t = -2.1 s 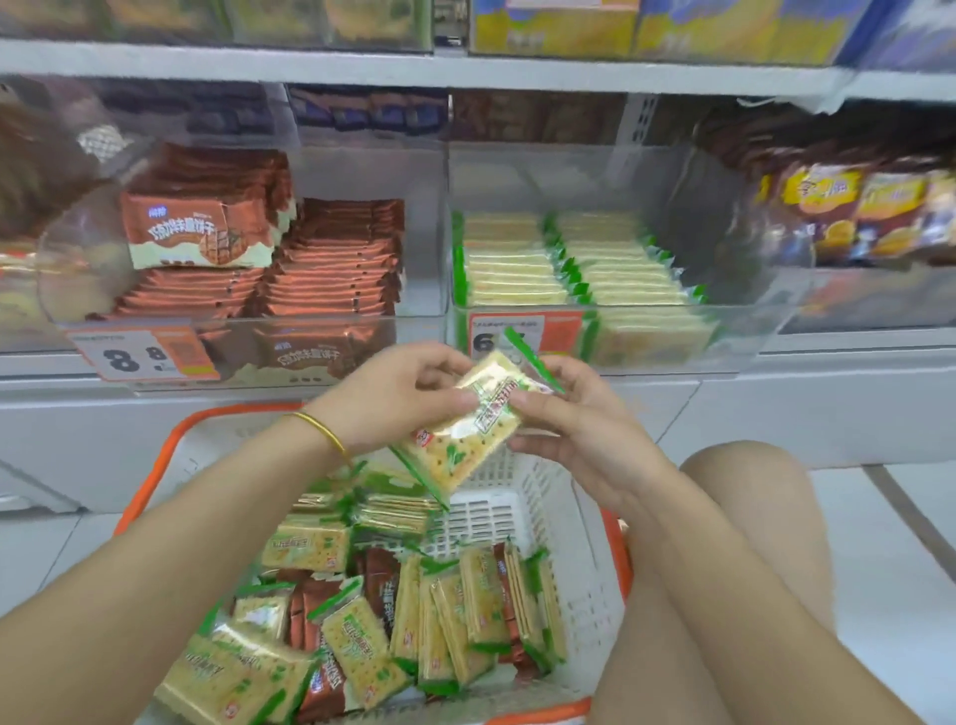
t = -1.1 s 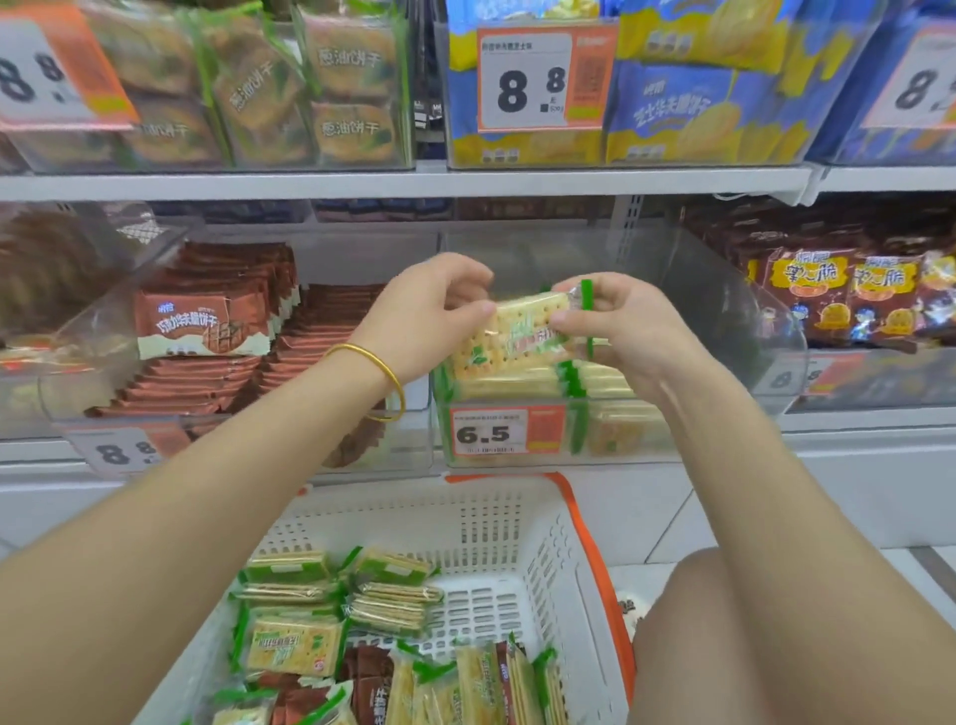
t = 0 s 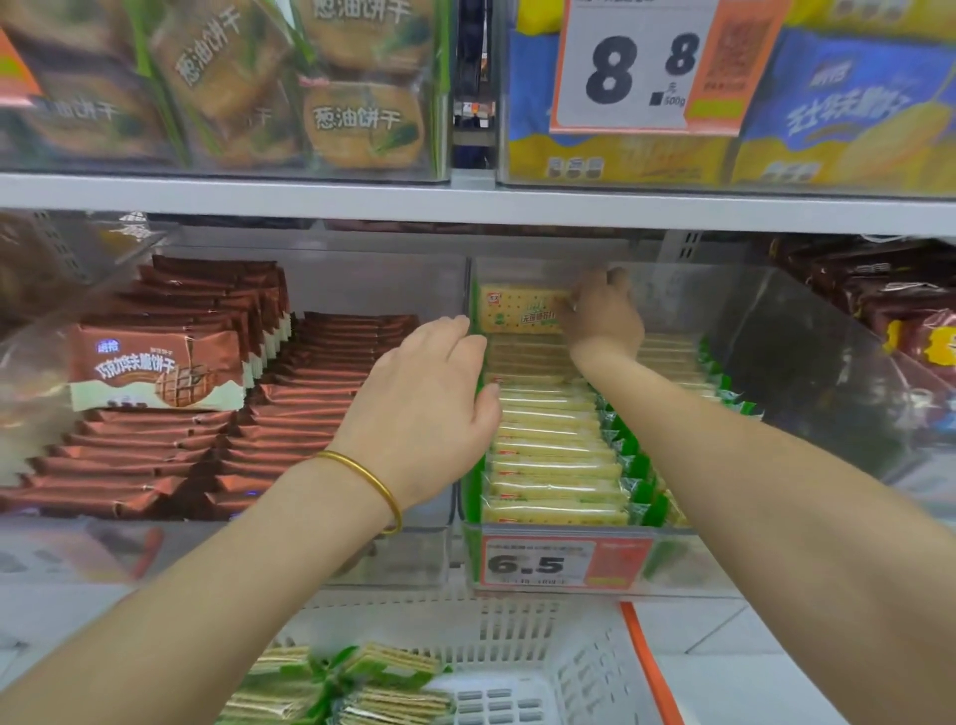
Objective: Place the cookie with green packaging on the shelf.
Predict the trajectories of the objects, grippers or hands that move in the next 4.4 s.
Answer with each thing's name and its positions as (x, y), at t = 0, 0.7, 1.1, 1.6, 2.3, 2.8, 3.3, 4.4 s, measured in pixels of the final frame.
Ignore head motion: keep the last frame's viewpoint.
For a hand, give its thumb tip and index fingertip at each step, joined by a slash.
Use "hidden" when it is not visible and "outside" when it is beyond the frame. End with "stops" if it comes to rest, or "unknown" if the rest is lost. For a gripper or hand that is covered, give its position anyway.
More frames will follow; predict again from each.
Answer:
green cracker packet: (526, 311) (522, 333) (522, 333) (522, 333) (522, 333) (522, 333) (522, 333) hidden
green cracker packet: outside outside outside outside outside outside (576, 341) (533, 317)
left hand: (498, 381)/(482, 335) (449, 513)/(472, 470) outside outside outside outside (502, 403)/(483, 338) (499, 406)/(478, 353)
right hand: (558, 297)/(587, 280) (548, 438)/(559, 428) outside outside outside outside (595, 337)/(622, 311) (548, 311)/(604, 283)

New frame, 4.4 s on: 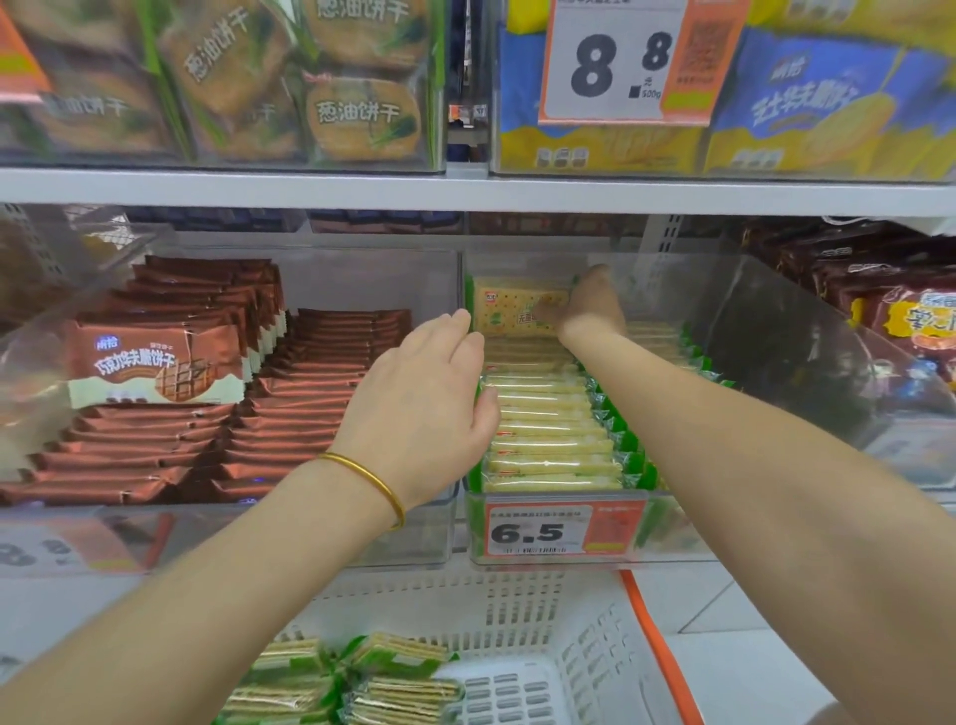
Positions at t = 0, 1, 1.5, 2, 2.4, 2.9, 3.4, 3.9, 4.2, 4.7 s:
green cracker packet: outside outside outside outside (481, 724) (582, 490) (532, 312) (523, 317) (524, 318) (527, 327)
left hand: (498, 382)/(475, 338) (436, 698)/(459, 648) outside outside outside (453, 487)/(455, 454) (482, 393)/(468, 359) (479, 393)/(474, 355) (478, 393)/(474, 359) (441, 698)/(460, 640)
right hand: (537, 302)/(589, 274) (490, 699)/(489, 686) outside outside (510, 697)/(500, 679) (650, 493)/(614, 480) (555, 301)/(589, 278) (552, 307)/(585, 300) (558, 321)/(587, 314) (508, 694)/(503, 694)

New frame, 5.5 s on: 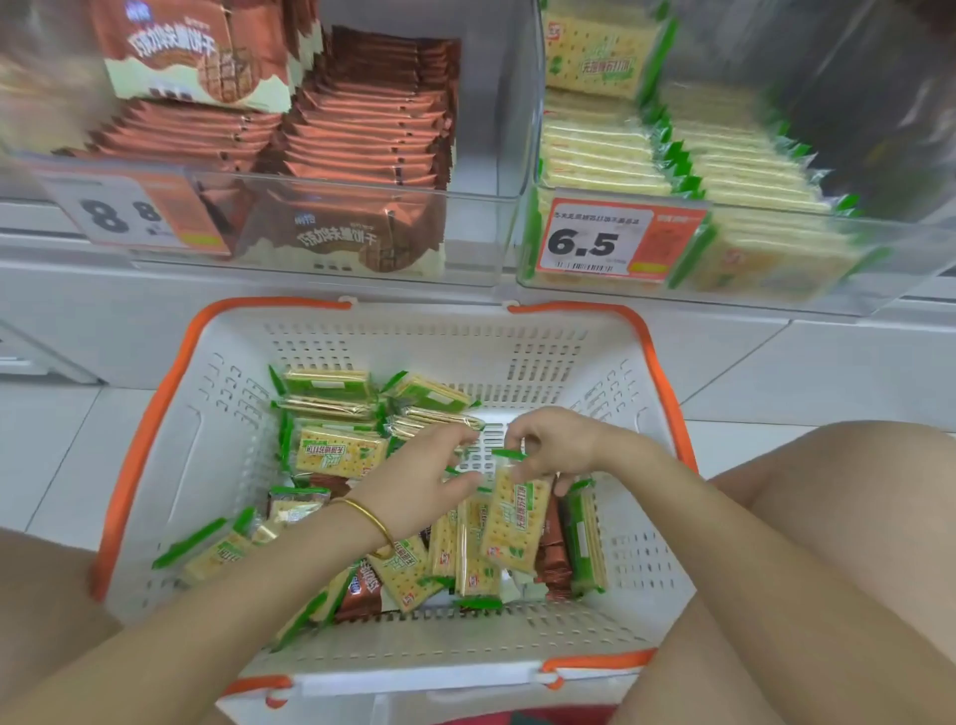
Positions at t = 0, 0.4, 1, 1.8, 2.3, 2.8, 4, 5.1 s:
green cracker packet: (517, 513) (480, 480) (690, 117) (598, 55) (596, 61) (591, 67) (601, 54) (601, 54)
green cracker packet: (586, 537) (586, 537) (586, 537) hidden hidden hidden (585, 555) (512, 422)
left hand: (484, 467)/(483, 422) (495, 436)/(492, 440) (610, 60)/(599, 46) (564, 127)/(548, 88) (563, 121)/(549, 89) (560, 121)/(549, 90) (467, 467)/(480, 456) (482, 391)/(505, 404)
right hand: (509, 477)/(504, 452) (494, 421)/(499, 413) (740, 105)/(730, 79) (623, 57)/(678, 20) (626, 62)/(694, 15) (628, 66)/(689, 33) (568, 495)/(566, 491) (553, 393)/(548, 387)

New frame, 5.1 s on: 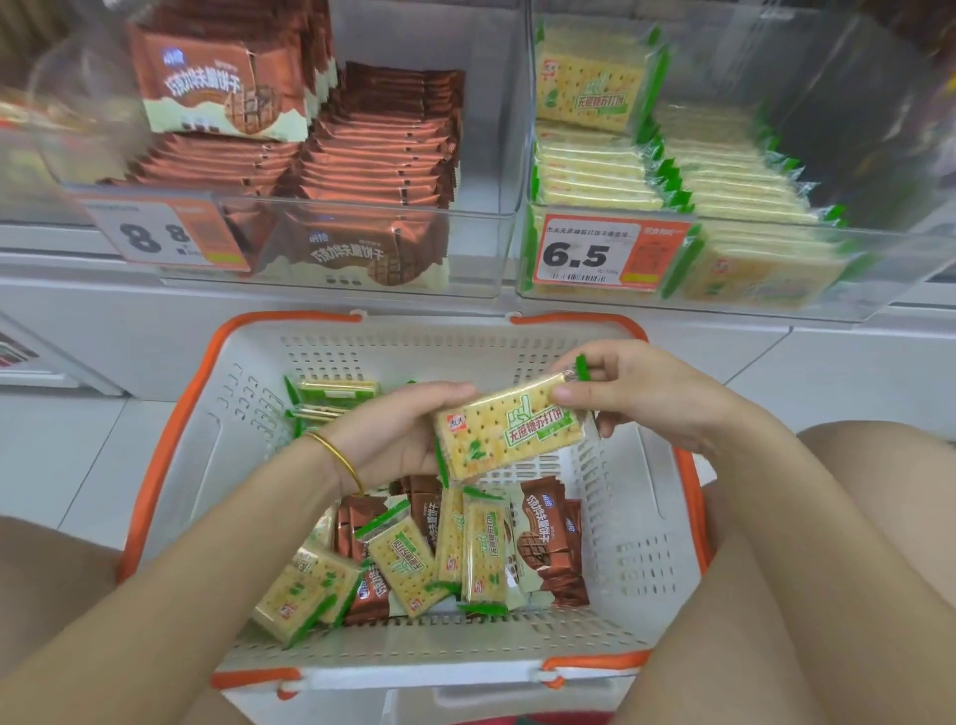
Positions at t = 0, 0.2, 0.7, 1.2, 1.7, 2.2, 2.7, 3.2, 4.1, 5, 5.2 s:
green cracker packet: (511, 425) (547, 358) (606, 91) (583, 109) (589, 90) (589, 90) (589, 90) (589, 90) hidden hidden hidden
green cracker packet: (485, 550) (485, 550) (485, 550) (485, 550) (485, 550) (483, 552) (496, 494) (718, 63) (594, 109) (595, 102) (595, 102)
green cracker packet: (451, 535) (451, 535) (451, 535) (451, 535) (451, 535) (451, 535) hidden hidden hidden (475, 552) (494, 537)
left hand: (481, 395)/(505, 409) (511, 329)/(520, 331) (537, 176)/(542, 125) (533, 178)/(544, 137) (531, 198)/(534, 168) (425, 449)/(436, 445) (486, 486)/(485, 451) (560, 96)/(567, 67) (549, 156)/(551, 130) (412, 471)/(416, 457) (428, 465)/(429, 442)
right hand: (549, 397)/(545, 392) (602, 347)/(589, 320) (651, 95)/(669, 59) (608, 102)/(648, 79) (671, 70)/(699, 39) (481, 534)/(481, 488) (507, 472)/(514, 459) (738, 75)/(751, 66) (612, 111)/(680, 88) (455, 519)/(449, 473) (479, 511)/(482, 476)

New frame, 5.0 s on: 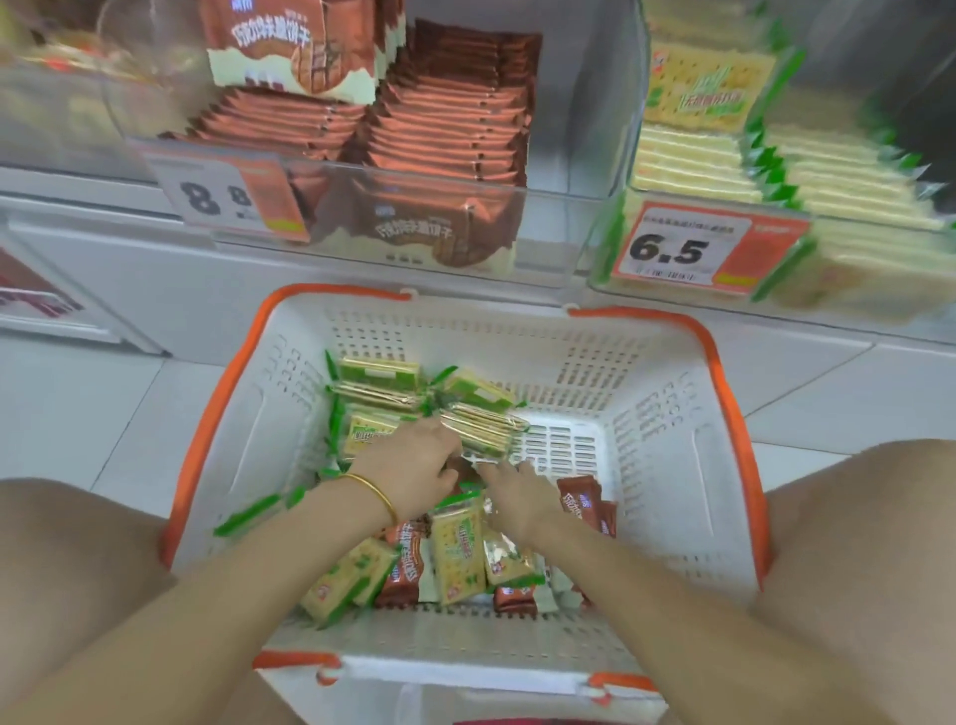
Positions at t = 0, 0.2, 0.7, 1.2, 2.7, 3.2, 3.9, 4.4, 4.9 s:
green cracker packet: (508, 547) (531, 535) (662, 355) (831, 60) (720, 83) (720, 83) (720, 83) hidden hidden
green cracker packet: (459, 550) (459, 550) (459, 550) (459, 550) (459, 550) (478, 559) outside (739, 82) (720, 90)
left hand: (455, 462)/(458, 447) (472, 457)/(472, 432) (603, 350)/(622, 316) (676, 143)/(675, 53) (454, 430)/(467, 416) (463, 445)/(464, 428) (712, 140)/(701, 85) (636, 166)/(659, 75) (636, 165)/(664, 74)
right hand: (488, 511)/(485, 464) (516, 507)/(520, 470) (727, 341)/(694, 324) (861, 83)/(919, 52) (546, 459)/(549, 458) (484, 547)/(487, 508) (909, 119)/(895, 101) (744, 111)/(792, 80) (744, 103)/(831, 59)

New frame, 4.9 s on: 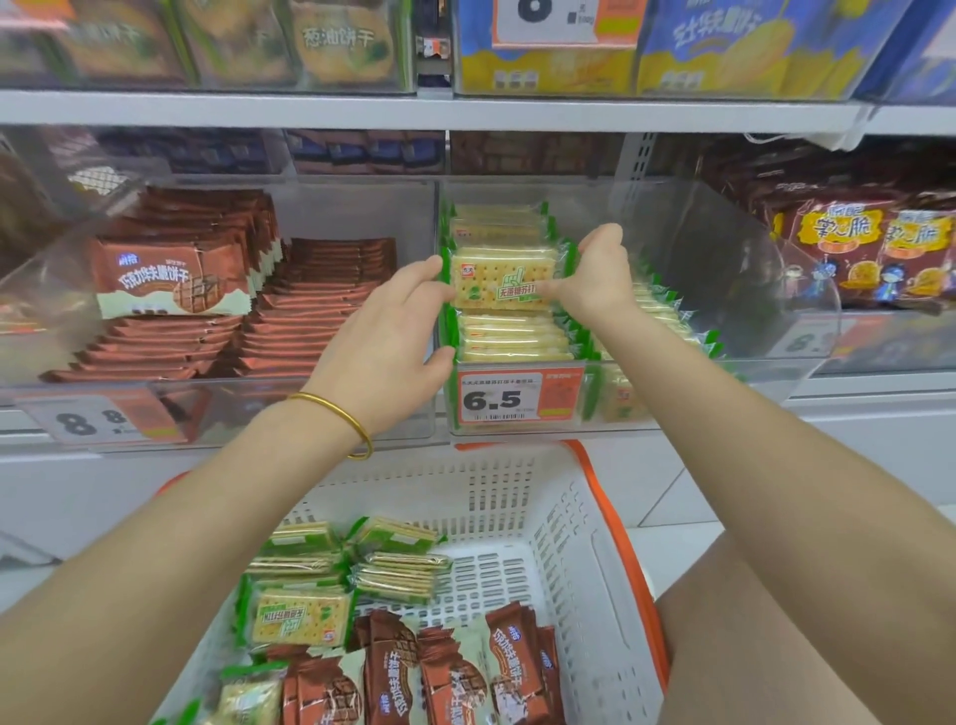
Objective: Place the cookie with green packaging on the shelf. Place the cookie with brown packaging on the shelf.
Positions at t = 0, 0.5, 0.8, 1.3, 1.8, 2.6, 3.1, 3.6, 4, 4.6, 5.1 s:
brown chocolate wafer packet: (459, 679) (459, 679) (459, 679) (450, 721) (322, 582) (142, 290) (169, 296) (169, 296) (169, 296) (169, 296) hidden
brown chocolate wafer packet: (512, 662) (512, 662) (512, 662) (512, 662) (512, 662) (512, 662) (512, 662) (506, 681) (499, 695) (163, 499) (103, 285)
left hand: (447, 345)/(453, 281) (404, 535)/(422, 492) (320, 637)/(328, 598) (347, 636)/(354, 606) (329, 592)/(333, 560) (103, 376)/(119, 366) (161, 431)/(187, 409) (341, 597)/(349, 607) (364, 600)/(376, 586) (220, 440)/(205, 439) (123, 387)/(132, 379)
right hand: (536, 278)/(585, 244) (460, 478)/(462, 471) (455, 650)/(442, 636) (468, 672)/(454, 638) (358, 544)/(357, 526) (173, 281)/(198, 250) (192, 351)/(193, 328) (503, 650)/(503, 608) (495, 645)/(493, 619) (267, 501)/(295, 483) (198, 280)/(198, 253)

